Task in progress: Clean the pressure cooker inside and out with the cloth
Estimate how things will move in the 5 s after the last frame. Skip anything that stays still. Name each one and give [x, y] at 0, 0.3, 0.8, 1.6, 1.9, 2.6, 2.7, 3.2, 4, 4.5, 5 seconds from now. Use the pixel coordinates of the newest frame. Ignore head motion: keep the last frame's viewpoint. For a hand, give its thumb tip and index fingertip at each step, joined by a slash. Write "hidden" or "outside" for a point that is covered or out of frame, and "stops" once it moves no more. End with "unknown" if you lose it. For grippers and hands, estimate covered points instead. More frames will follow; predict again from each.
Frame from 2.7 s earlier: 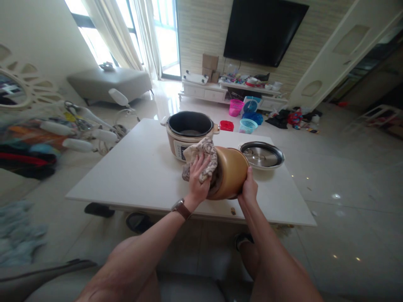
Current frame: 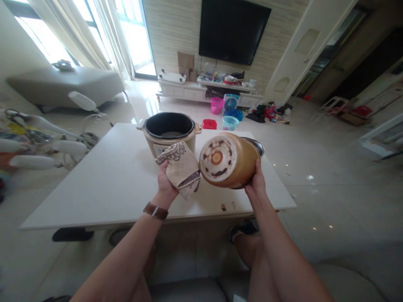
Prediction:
golden inner pot: [229, 160] [219, 170] [229, 179] [256, 188] [255, 189] [243, 191] stops
beige patterned cloth: [179, 166] [168, 163] [170, 163] [168, 164] [137, 160] [120, 164] [119, 165] [105, 167] [103, 165] [132, 153] [164, 166]
beige pressure cooker body: [169, 133] [169, 133] [169, 133] [169, 133] [169, 133] [169, 137] [169, 138] [165, 145] [173, 152] [182, 174] [159, 191]
left hand: [167, 159]/[179, 156] [152, 156]/[164, 150] [153, 156]/[165, 150] [150, 157]/[161, 149] [111, 158]/[123, 145] [90, 167]/[101, 152] [88, 168]/[100, 152] [75, 171]/[85, 153] [69, 171]/[80, 152] [98, 155]/[111, 143] [145, 151]/[158, 150]
right hand: [257, 159]/[249, 160] [233, 171]/[247, 183] [223, 187]/[240, 195] [255, 204]/[266, 208] [260, 201]/[266, 196] [200, 131]/[200, 132] [198, 131]/[199, 132] [195, 139]/[193, 143] [198, 143]/[202, 148] [209, 146]/[213, 145] [172, 171]/[171, 162]

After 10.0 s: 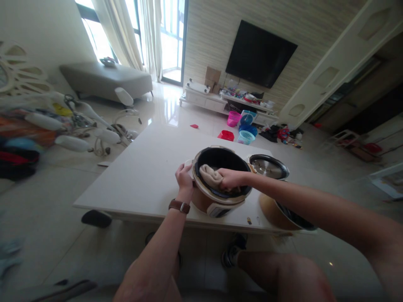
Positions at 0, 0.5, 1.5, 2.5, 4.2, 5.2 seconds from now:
beige patterned cloth: [211, 176] [213, 164] [212, 174] [212, 165] [209, 149] [233, 161]
beige pressure cooker body: [220, 182] [220, 182] [220, 182] [221, 181] [221, 193] [213, 180]
left hand: [191, 165]/[189, 164] [191, 165]/[188, 164] [191, 165]/[190, 164] [191, 164]/[190, 163] [191, 146]/[202, 143] [233, 167]/[235, 164]
right hand: [220, 190]/[213, 189] [226, 170]/[215, 161] [225, 180]/[216, 176] [214, 171]/[212, 176] [220, 143]/[220, 129] [256, 174]/[251, 170]

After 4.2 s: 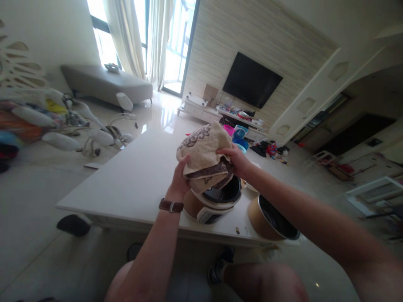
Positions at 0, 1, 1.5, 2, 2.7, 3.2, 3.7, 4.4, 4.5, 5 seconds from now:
beige patterned cloth: [205, 157] [225, 170] [202, 173] [219, 189] [224, 170] [204, 176] [202, 171] [217, 178] [215, 181] [212, 179]
beige pressure cooker body: [213, 197] [205, 187] [211, 186] stops
left hand: [189, 153]/[199, 151] [225, 176]/[227, 172] [209, 177]/[208, 176] [228, 174]/[224, 175] [226, 177]/[226, 175] [204, 178]/[202, 182] [202, 187]/[202, 187] [213, 179]/[210, 176] [212, 185]/[208, 182] [211, 178]/[204, 177]
right hand: [215, 152]/[216, 140] [246, 184]/[241, 180] [245, 184]/[242, 180] [246, 185]/[242, 181] [245, 186]/[242, 181] stops

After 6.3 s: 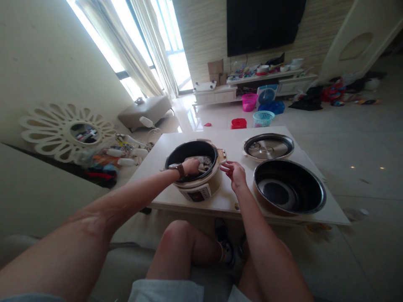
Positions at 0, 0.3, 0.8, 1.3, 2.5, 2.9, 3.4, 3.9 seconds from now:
beige patterned cloth: [203, 164] [200, 159] [207, 160] [189, 156] hidden [198, 172] [187, 150] [192, 169]
left hand: [201, 174]/[199, 171] [198, 163]/[197, 162] [204, 173]/[212, 165] [185, 161]/[185, 165] unknown

